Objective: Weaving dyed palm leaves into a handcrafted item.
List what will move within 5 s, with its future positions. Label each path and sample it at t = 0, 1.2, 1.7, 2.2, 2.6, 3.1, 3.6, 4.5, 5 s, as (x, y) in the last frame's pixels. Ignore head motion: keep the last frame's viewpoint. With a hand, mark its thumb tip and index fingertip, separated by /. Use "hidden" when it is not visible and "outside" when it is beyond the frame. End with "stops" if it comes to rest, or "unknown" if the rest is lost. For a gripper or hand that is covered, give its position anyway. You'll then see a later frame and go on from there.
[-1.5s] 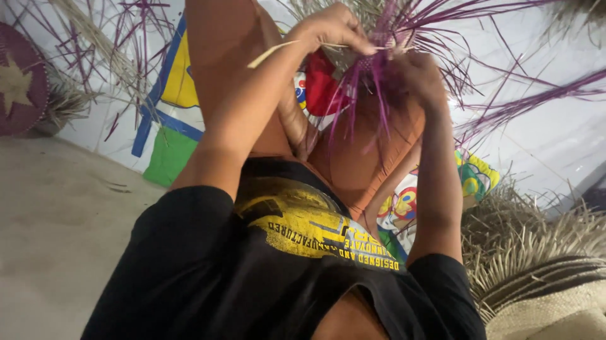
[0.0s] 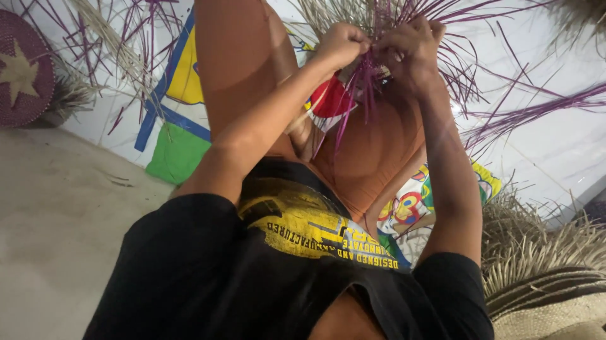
partly woven purple and natural palm-leaf piece: (383, 51) (385, 53) (388, 52) (388, 53) (388, 52) (389, 53) (389, 53) (392, 53) (399, 43)
left hand: (364, 48)/(368, 46) (374, 49)/(374, 53) (378, 48)/(374, 50) (378, 50)/(370, 57) (378, 50)/(380, 49) (379, 50)/(365, 57) (379, 55)/(370, 56) (379, 53)/(375, 53) (380, 45)/(376, 48)
right hand: (375, 50)/(376, 50) (382, 37)/(390, 39) (391, 40)/(390, 42) (389, 45)/(388, 47) (388, 54)/(389, 52) (380, 68)/(386, 56) (388, 46)/(392, 42) (388, 46)/(391, 39) (381, 71)/(389, 63)

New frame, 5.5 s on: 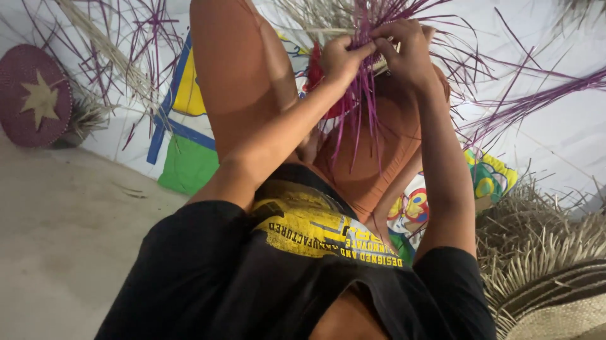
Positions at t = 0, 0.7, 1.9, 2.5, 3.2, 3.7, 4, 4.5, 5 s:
left hand: (374, 45)/(365, 50) (378, 38)/(355, 51) (357, 49)/(356, 51) (362, 50)/(363, 52) (367, 49)/(366, 51) (365, 45)/(364, 46) (367, 48)/(369, 46) (372, 52)/(372, 56) (372, 55)/(369, 54)
right hand: (379, 44)/(373, 38) (356, 60)/(350, 47) (377, 54)/(366, 47) (372, 51)/(375, 41) (375, 45)/(374, 41) (373, 42)/(375, 37) (372, 43)/(379, 37) (378, 41)/(380, 40) (382, 44)/(380, 47)

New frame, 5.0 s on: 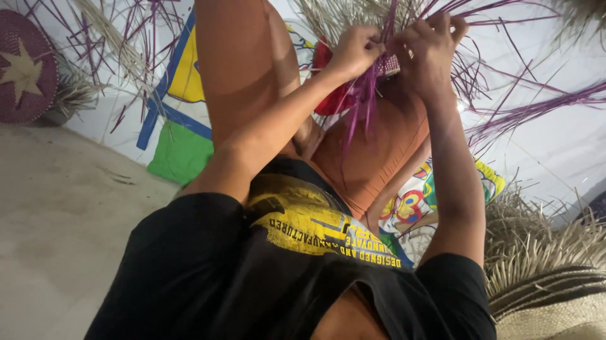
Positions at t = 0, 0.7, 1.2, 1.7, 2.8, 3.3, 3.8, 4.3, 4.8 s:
partly woven purple and natural palm-leaf piece: (392, 54) (391, 53) (391, 53) (391, 45) (391, 38) (393, 46) (406, 44) (401, 47) (399, 53)
left hand: (382, 51)/(379, 50) (379, 50)/(379, 51) (384, 53)/(376, 51) (381, 50)/(379, 48) (380, 47)/(379, 46) (386, 48)/(375, 51) (401, 45)/(386, 53) (371, 17)/(354, 41) (346, 74)/(335, 98)
right hand: (395, 41)/(393, 44) (389, 41)/(399, 34) (388, 37)/(394, 36) (389, 51)/(392, 49) (400, 77)/(382, 76) (391, 51)/(390, 47) (355, 82)/(349, 84) (384, 49)/(408, 81) (348, 77)/(388, 90)

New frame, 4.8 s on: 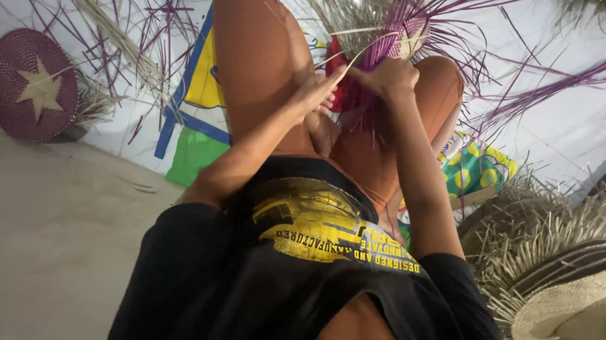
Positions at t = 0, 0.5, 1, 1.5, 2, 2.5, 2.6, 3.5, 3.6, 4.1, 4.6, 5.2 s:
partly woven purple and natural palm-leaf piece: (398, 43) (399, 43) (405, 43) (405, 44) (407, 42) (404, 43) (403, 41) (388, 40) (387, 40) (381, 40) stops
left hand: (343, 69)/(334, 94) (377, 4)/(374, 24) (352, 68)/(357, 56) (386, 40)/(384, 25) (376, 41)/(373, 37) (372, 43)/(367, 46) (371, 41)/(366, 47) (362, 36)/(360, 40) (360, 34)/(360, 34) (365, 34)/(367, 35) (371, 37)/(369, 35) (367, 31)/(368, 34)
right hand: (346, 71)/(388, 81) (362, 78)/(373, 88) (353, 73)/(364, 86) (353, 69)/(364, 83) (353, 73)/(366, 83) (382, 54)/(374, 77) (390, 53)/(376, 68) (394, 45)/(392, 52) (388, 47)/(387, 37) (363, 29)/(374, 30) (374, 31)/(383, 27) (375, 30)/(379, 27)

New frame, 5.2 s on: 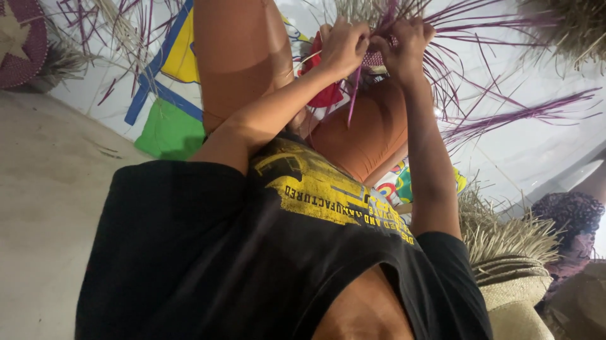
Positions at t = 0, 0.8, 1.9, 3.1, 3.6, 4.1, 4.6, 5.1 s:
left hand: (364, 39)/(365, 41) (370, 39)/(370, 40) (375, 43)/(370, 42) (373, 45)/(366, 46) (373, 44)/(370, 45) (374, 45)/(364, 49) (374, 44)/(367, 42) (379, 45)/(368, 50)
right hand: (373, 38)/(378, 35) (375, 45)/(383, 44) (382, 39)/(388, 34) (382, 45)/(383, 48) (383, 38)/(388, 37) (382, 39)/(384, 43) (382, 45)/(383, 41) (385, 62)/(378, 56)

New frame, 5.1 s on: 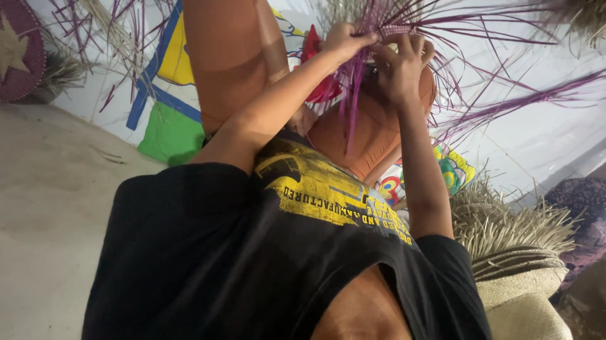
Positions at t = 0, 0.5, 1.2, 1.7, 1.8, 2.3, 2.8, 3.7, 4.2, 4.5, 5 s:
partly woven purple and natural palm-leaf piece: (381, 40) (377, 48) (378, 50) (377, 45) (373, 47) (374, 42) (370, 45) (371, 49) stops
left hand: (373, 39)/(362, 44) (371, 41)/(364, 35) (365, 53)/(362, 42) (353, 40)/(354, 36) (348, 36)/(354, 38) (356, 32)/(357, 33) (360, 36)/(357, 36) (361, 41)/(362, 36) (363, 40)/(362, 41) (364, 37)/(363, 34) (368, 37)/(362, 36)
right hand: (380, 57)/(372, 51) (376, 43)/(371, 34) (383, 47)/(383, 69) (376, 48)/(371, 54) (389, 37)/(387, 40) (360, 30)/(370, 21) (369, 28)/(376, 30) (373, 35)/(369, 37) (371, 42)/(371, 38) (371, 34)/(383, 33) (374, 32)/(383, 29)

